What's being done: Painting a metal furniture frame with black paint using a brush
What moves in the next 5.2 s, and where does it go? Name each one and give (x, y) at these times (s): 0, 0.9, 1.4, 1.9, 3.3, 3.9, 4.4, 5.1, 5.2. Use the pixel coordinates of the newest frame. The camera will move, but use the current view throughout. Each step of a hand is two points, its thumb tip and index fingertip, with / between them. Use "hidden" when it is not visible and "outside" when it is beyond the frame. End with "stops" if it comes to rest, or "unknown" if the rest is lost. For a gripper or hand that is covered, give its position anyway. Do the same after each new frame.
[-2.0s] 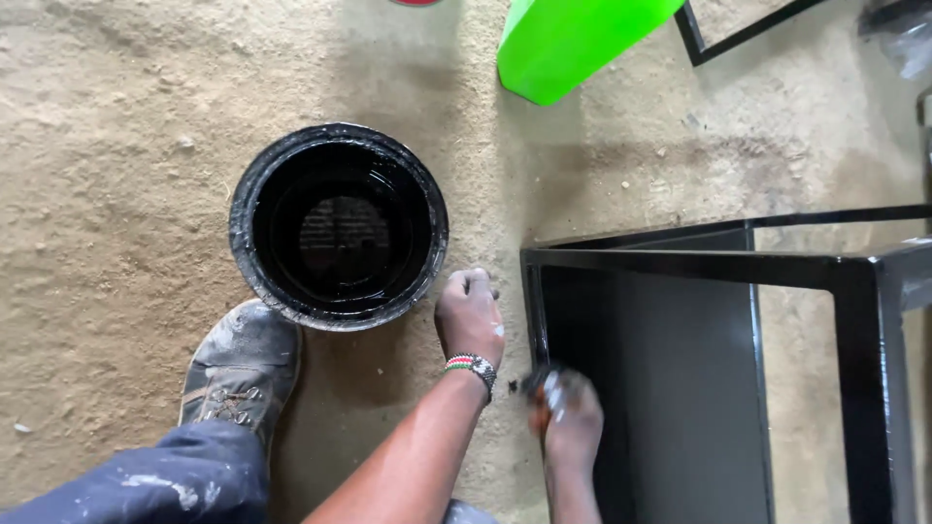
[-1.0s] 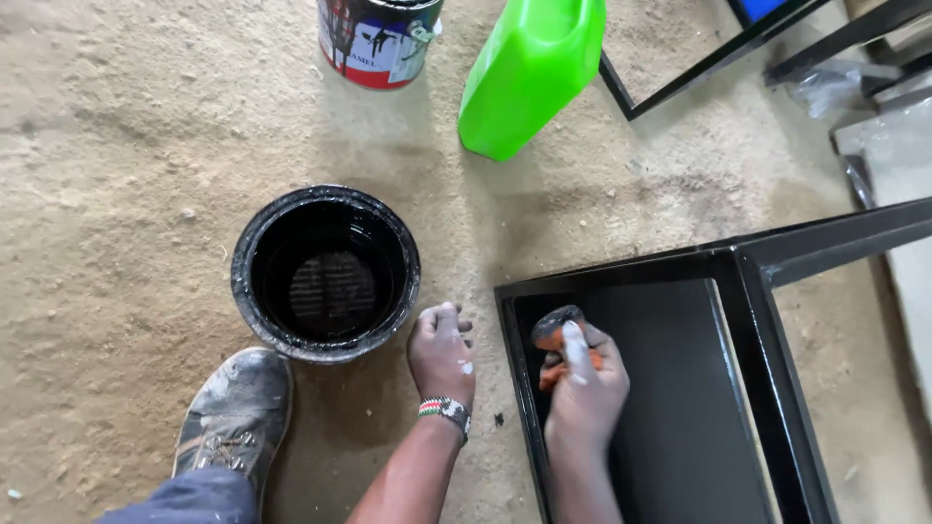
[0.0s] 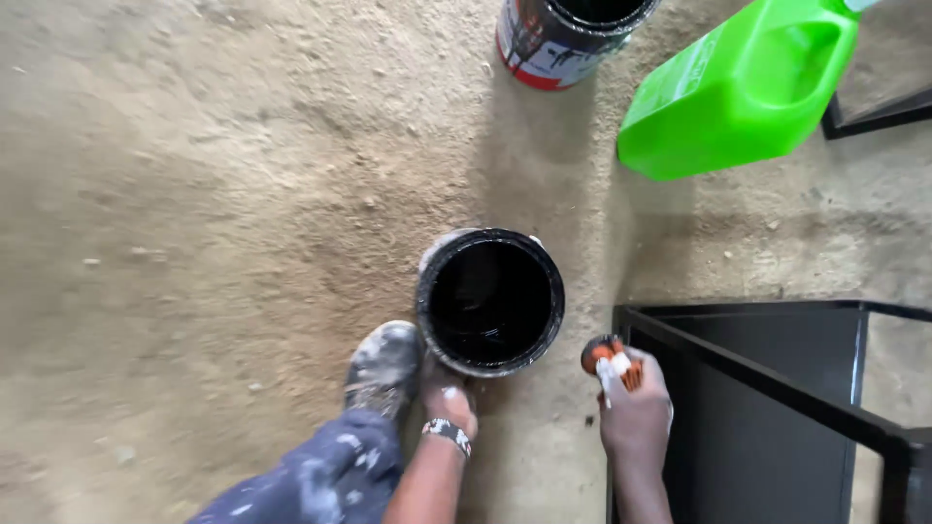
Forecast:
black paint can with blue and silver label: (488, 301) (459, 245) (454, 259) (450, 214) outside outside outside outside outside
orange paint-soaked rag brush: (610, 362) (565, 194) (538, 171) (582, 150) (675, 38) (666, 63) (669, 73) (661, 113) (661, 114)
left hand: (406, 458)/(409, 448) (406, 271)/(395, 239) (382, 281)/(381, 263) (373, 223)/(367, 226) outside outside outside outside outside
right hand: (605, 368)/(618, 360) (573, 196)/(607, 174) (542, 167)/(569, 150) (591, 143)/(601, 147) (685, 29)/(683, 47) (674, 56)/(673, 70) (676, 63)/(676, 81) (662, 111)/(670, 109) (665, 113)/(669, 106)

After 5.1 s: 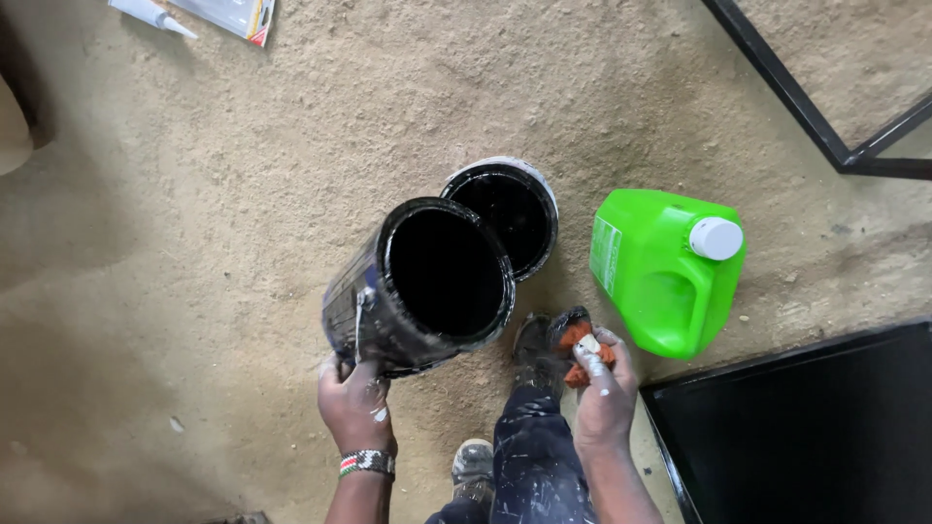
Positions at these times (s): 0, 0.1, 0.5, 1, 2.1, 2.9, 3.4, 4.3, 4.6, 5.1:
black paint can with blue and silver label: (418, 288) (429, 298) (443, 378) (457, 499) outside outside outside outside outside outside
orange paint-soaked rag brush: (582, 345) (582, 346) (567, 341) outside outside outside outside outside outside outside
left hand: (374, 347)/(364, 340) (370, 365)/(368, 347) (383, 403)/(371, 377) (396, 512)/(387, 468) outside outside outside outside outside outside
right hand: (580, 349)/(593, 330) (583, 350)/(591, 329) (572, 328)/(557, 313) outside outside outside outside outside (578, 508)/(575, 510) outside

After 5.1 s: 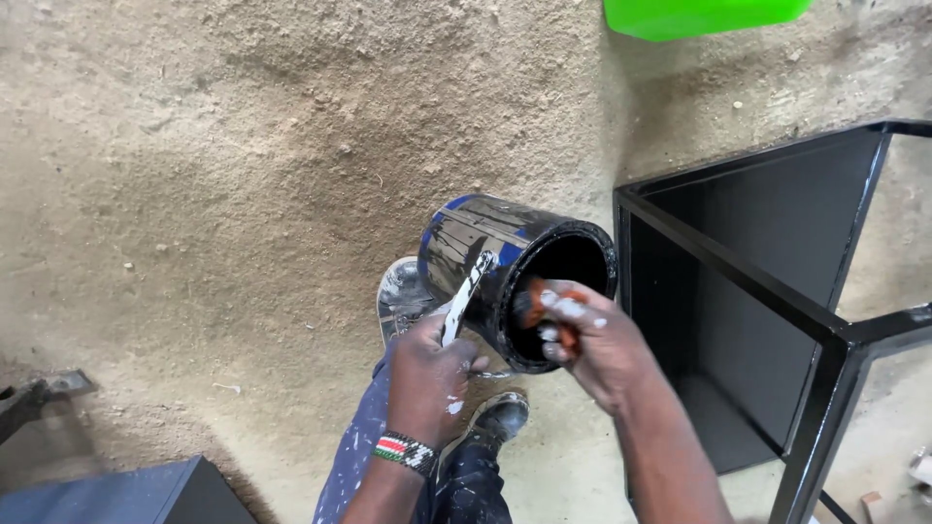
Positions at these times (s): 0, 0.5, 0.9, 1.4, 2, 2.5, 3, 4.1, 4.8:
black paint can with blue and silver label: (515, 279) (504, 241) (511, 167) (506, 111) stops
orange paint-soaked rag brush: (545, 313) (532, 318) (676, 263) (786, 257) (673, 189) outside (830, 370) outside (654, 189)
left hand: (472, 347)/(479, 313) (466, 316)/(472, 289) (477, 267)/(465, 224) (574, 228)/(560, 220) (610, 236)/(614, 233) (719, 269)/(718, 257) (680, 298)/(684, 280) (919, 196)/(900, 185) (626, 231)/(629, 235)
right hand: (542, 304)/(543, 295) (526, 284)/(512, 288) (662, 256)/(645, 267) (790, 254)/(770, 262) (670, 205)/(670, 205) outside (829, 385)/(817, 345) outside (670, 185)/(652, 192)

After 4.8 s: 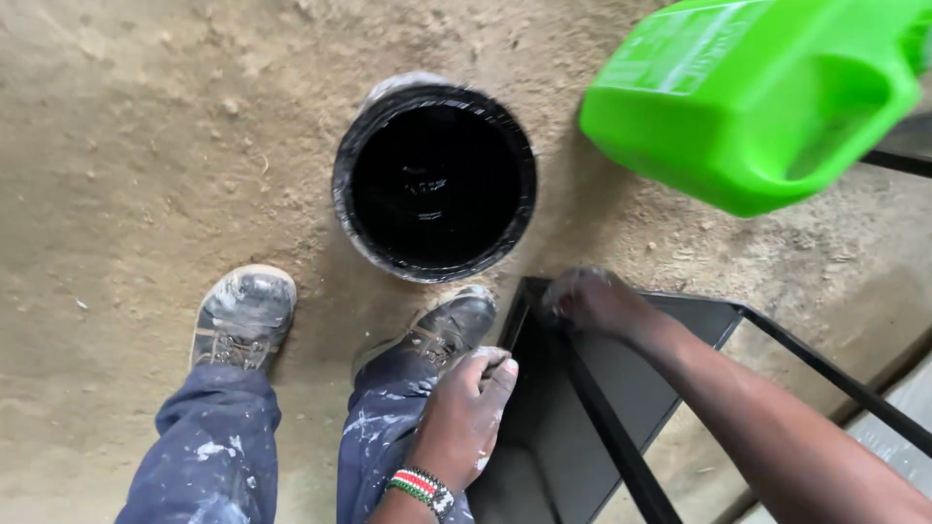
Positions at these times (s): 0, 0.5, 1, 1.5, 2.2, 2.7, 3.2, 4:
black paint can with blue and silver label: (434, 179) (434, 179) (434, 179) (434, 179) (423, 188) (494, 250) outside outside
orange paint-soaked rag brush: (550, 309) (528, 296) (545, 294) (494, 335) (412, 401) outside outside outside
left hand: (509, 366)/(511, 363) (464, 375)/(473, 374) (433, 420)/(447, 426) (393, 423)/(408, 429) (347, 247)/(341, 180) (359, 302)/(372, 250) outside/(668, 412) outside
right hand: (565, 311)/(548, 311) (532, 326)/(536, 323) (535, 308)/(539, 292) (494, 334)/(499, 341) (427, 398)/(427, 388) outside/(481, 516) unknown

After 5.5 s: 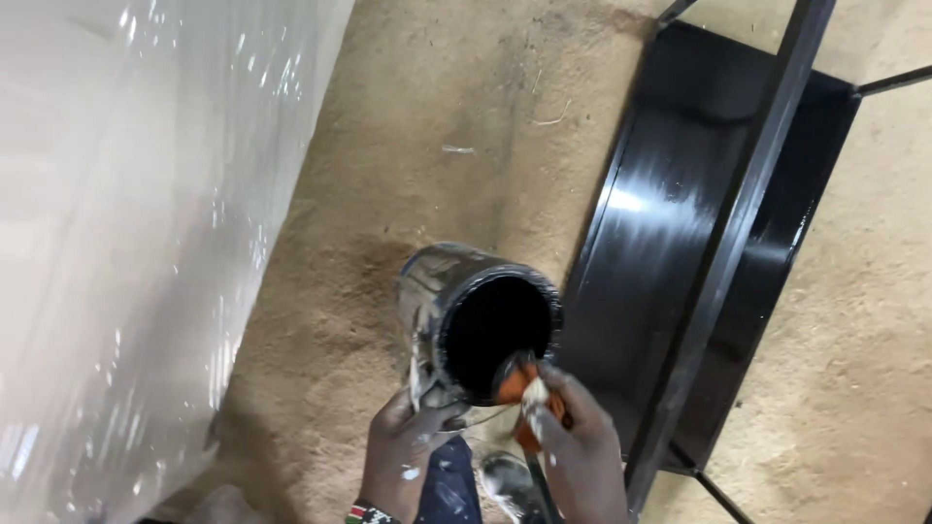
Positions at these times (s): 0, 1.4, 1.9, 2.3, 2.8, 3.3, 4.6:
black paint can with blue and silver label: (481, 322) (536, 134) (529, 87) (516, 127) (540, 173) (546, 109) (546, 109)
orange paint-soaked rag brush: (524, 393) (530, 204) (515, 135) (493, 157) (532, 208) (519, 367) hidden
left hand: (449, 409)/(447, 393) (484, 184)/(484, 183) (482, 98)/(490, 109) (465, 138)/(449, 138) (511, 191)/(514, 173) (543, 155)/(549, 165) (567, 257)/(567, 256)
right hand: (533, 401)/(520, 374) (535, 192)/(518, 187) (524, 134)/(520, 125) (514, 162)/(498, 152) (550, 212)/(540, 204) (524, 370)/(530, 363) (557, 341)/(562, 344)

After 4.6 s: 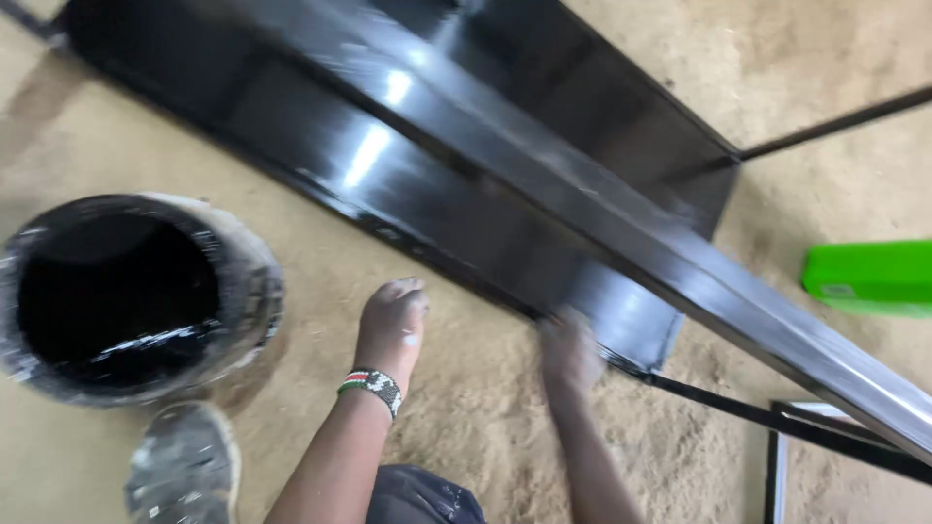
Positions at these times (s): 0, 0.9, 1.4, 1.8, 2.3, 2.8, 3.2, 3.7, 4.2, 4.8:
orange paint-soaked rag brush: hidden hidden (426, 254) (533, 301) (637, 346) (292, 172) (466, 301) (636, 426) (807, 502) (626, 383)
left hand: (424, 299)/(423, 296) (488, 302)/(485, 307) (363, 285)/(357, 284) (457, 304)/(461, 307) (466, 294)/(464, 303) (357, 291)/(356, 281) (375, 289)/(388, 295) (612, 350)/(605, 363) (669, 397)/(669, 413) (638, 363)/(618, 362)
right hand: (543, 323)/(547, 314) (646, 343)/(648, 351) (436, 239)/(439, 238) (482, 253)/(484, 257) (641, 336)/(639, 344) (293, 173)/(302, 164) (438, 283)/(447, 269) (643, 416)/(646, 411) (825, 502)/(813, 487) (634, 391)/(627, 376)

